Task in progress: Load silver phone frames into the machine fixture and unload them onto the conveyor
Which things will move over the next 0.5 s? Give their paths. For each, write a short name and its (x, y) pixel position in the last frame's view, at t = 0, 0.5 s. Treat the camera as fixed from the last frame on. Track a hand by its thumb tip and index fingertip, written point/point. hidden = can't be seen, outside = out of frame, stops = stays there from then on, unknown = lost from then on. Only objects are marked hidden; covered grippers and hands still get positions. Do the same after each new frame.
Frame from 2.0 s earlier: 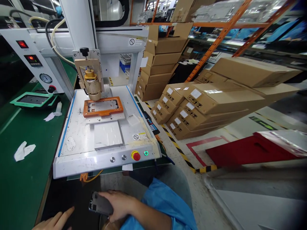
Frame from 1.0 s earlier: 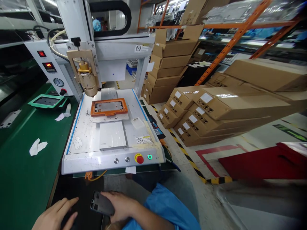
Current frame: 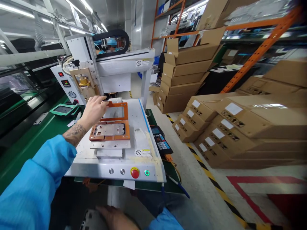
left hand: (107, 108)/(109, 105) (110, 135)/(115, 116)

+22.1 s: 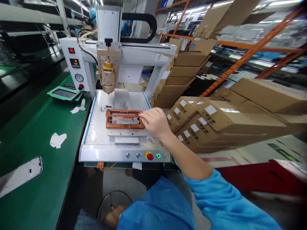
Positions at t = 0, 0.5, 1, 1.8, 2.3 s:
silver phone frame: (20, 176) (20, 176) (20, 176) (24, 197) (13, 206)
right hand: (142, 116)/(140, 115) (161, 166)/(158, 159) (89, 183)/(79, 172) (32, 219)/(36, 188) (100, 228)/(88, 228)

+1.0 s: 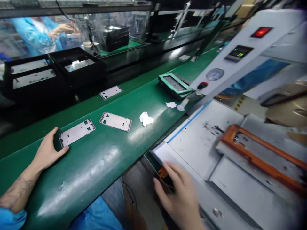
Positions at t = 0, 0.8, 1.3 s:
silver phone frame: (116, 121) (114, 134) (107, 133)
left hand: (68, 145)/(57, 127) (72, 155)/(69, 135) (71, 153)/(72, 139)
right hand: (159, 178)/(164, 163) (111, 150)/(121, 136) (133, 207)/(128, 197)

